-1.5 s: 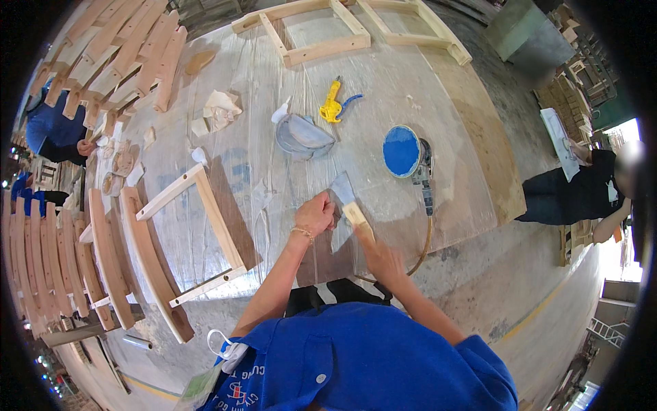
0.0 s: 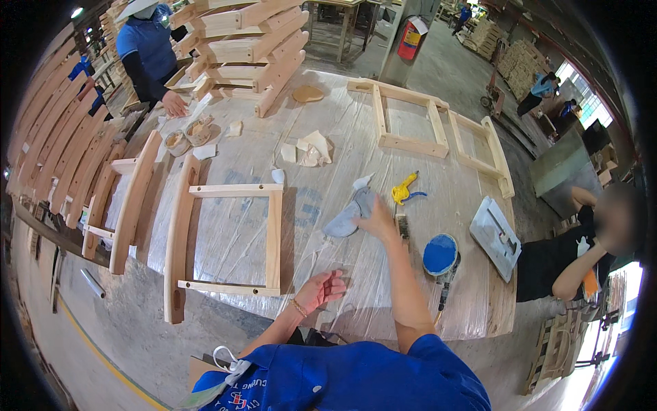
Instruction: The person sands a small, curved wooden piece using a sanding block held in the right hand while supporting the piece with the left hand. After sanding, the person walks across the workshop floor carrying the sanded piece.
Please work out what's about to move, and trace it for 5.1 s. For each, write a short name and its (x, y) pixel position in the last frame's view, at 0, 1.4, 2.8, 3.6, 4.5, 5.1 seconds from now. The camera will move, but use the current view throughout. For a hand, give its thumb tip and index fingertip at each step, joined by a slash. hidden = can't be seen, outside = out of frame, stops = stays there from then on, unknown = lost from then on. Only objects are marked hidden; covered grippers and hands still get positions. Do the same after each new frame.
grey folded sandpaper discs: (349, 215) (356, 232) (331, 237) (344, 261) (383, 320) (422, 365)
left hand: (328, 271)/(341, 273) (337, 217)/(350, 215) (326, 235)/(336, 235) (334, 240)/(355, 246) (376, 289)/(388, 291) (437, 341)/(440, 353)
right hand: (358, 217)/(379, 192) (360, 246)/(360, 223) (355, 239)/(361, 223) (356, 276)/(354, 257) (379, 332)/(390, 312) (416, 379)/(436, 363)

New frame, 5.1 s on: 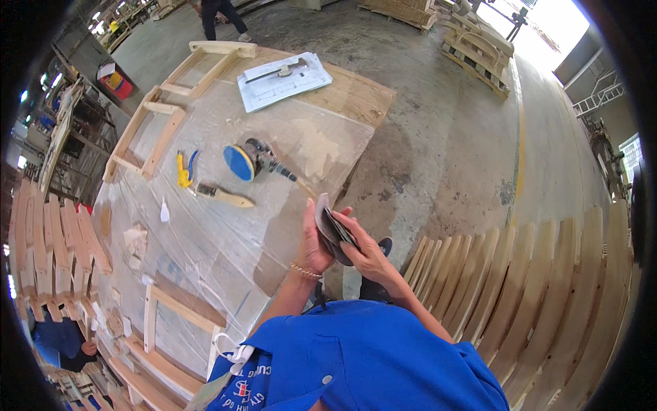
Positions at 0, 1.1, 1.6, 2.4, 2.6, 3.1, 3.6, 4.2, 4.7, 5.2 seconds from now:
grey folded sandpaper discs: (334, 230) (426, 96) (425, 54) (326, 12) (315, 11) (256, 11) (221, 6) outside (160, 10) (155, 16)
left hand: (311, 204)/(337, 201) (407, 83)/(417, 80) (399, 38)/(407, 39) (301, 20)/(306, 18) (295, 13)/(302, 12) (243, 11)/(246, 15) (207, 10)/(211, 11) outside (159, 10)/(158, 13) (154, 16)/(155, 17)
right hand: (346, 244)/(336, 214) (463, 98)/(453, 92) (437, 59)/(431, 59) (338, 3)/(333, 6) (322, 5)/(319, 8) (264, 10)/(257, 9) outside/(222, 3) outside (163, 9)/(160, 10) (157, 14)/(155, 14)

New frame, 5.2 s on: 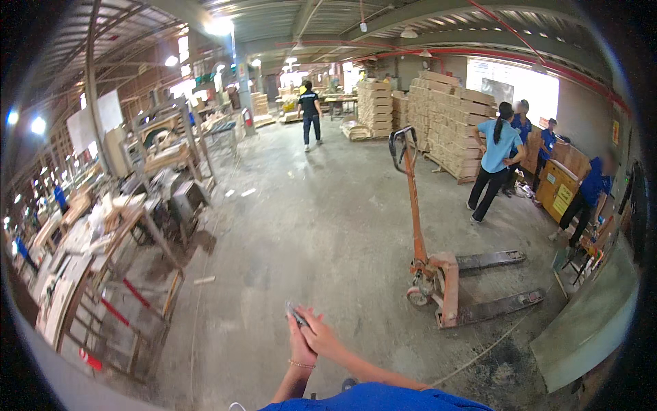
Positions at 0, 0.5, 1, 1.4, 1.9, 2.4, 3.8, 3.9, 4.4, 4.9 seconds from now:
grey folded sandpaper discs: (298, 316) (255, 260) (267, 216) (273, 186) (258, 149) (270, 135) (292, 127) (297, 127) (289, 126) (279, 121)
left hand: (294, 317)/(301, 306) (241, 253)/(249, 251) (259, 207)/(267, 209) (267, 182)/(270, 182) (257, 147)/(259, 147) (266, 132)/(269, 131) (291, 125)/(293, 126) (296, 126)/(298, 127) (286, 124)/(286, 126) (276, 119)/(275, 121)
right hand: (306, 327)/(301, 309) (256, 262)/(253, 255) (267, 214)/(266, 207) (278, 176)/(279, 170) (259, 149)/(259, 145) (269, 137)/(270, 133) (292, 128)/(293, 127) (297, 128)/(297, 127) (290, 124)/(288, 124) (280, 120)/(279, 120)

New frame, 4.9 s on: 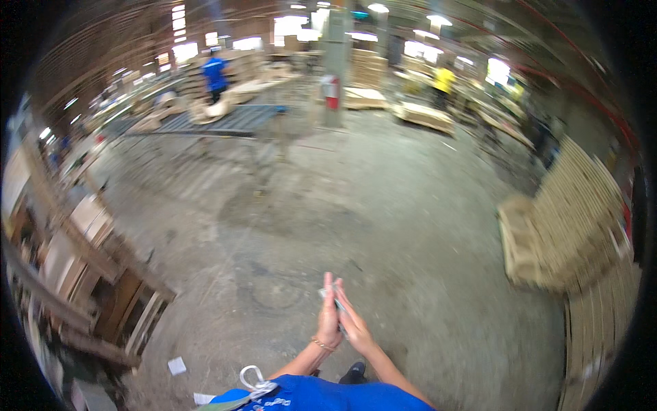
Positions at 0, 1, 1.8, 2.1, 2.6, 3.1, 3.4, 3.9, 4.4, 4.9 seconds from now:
grey folded sandpaper discs: (336, 302) (252, 170) (294, 125) (303, 113) (318, 102) (312, 92) (312, 86) (296, 86) (284, 84) (276, 83)
left hand: (325, 286)/(325, 273) (245, 165)/(243, 166) (291, 117)/(292, 122) (298, 107)/(298, 110) (315, 98)/(320, 101) (306, 90)/(306, 94) (305, 83)/(305, 87) (292, 84)/(291, 87) (280, 84)/(279, 87) (270, 83)/(270, 85)
right hand: (341, 314)/(339, 294) (265, 175)/(260, 171) (300, 123)/(298, 123) (303, 108)/(301, 110) (318, 95)/(317, 98) (313, 88)/(310, 90) (310, 85)/(308, 86) (297, 85)/(295, 86) (288, 83)/(285, 83) (280, 81)/(277, 83)

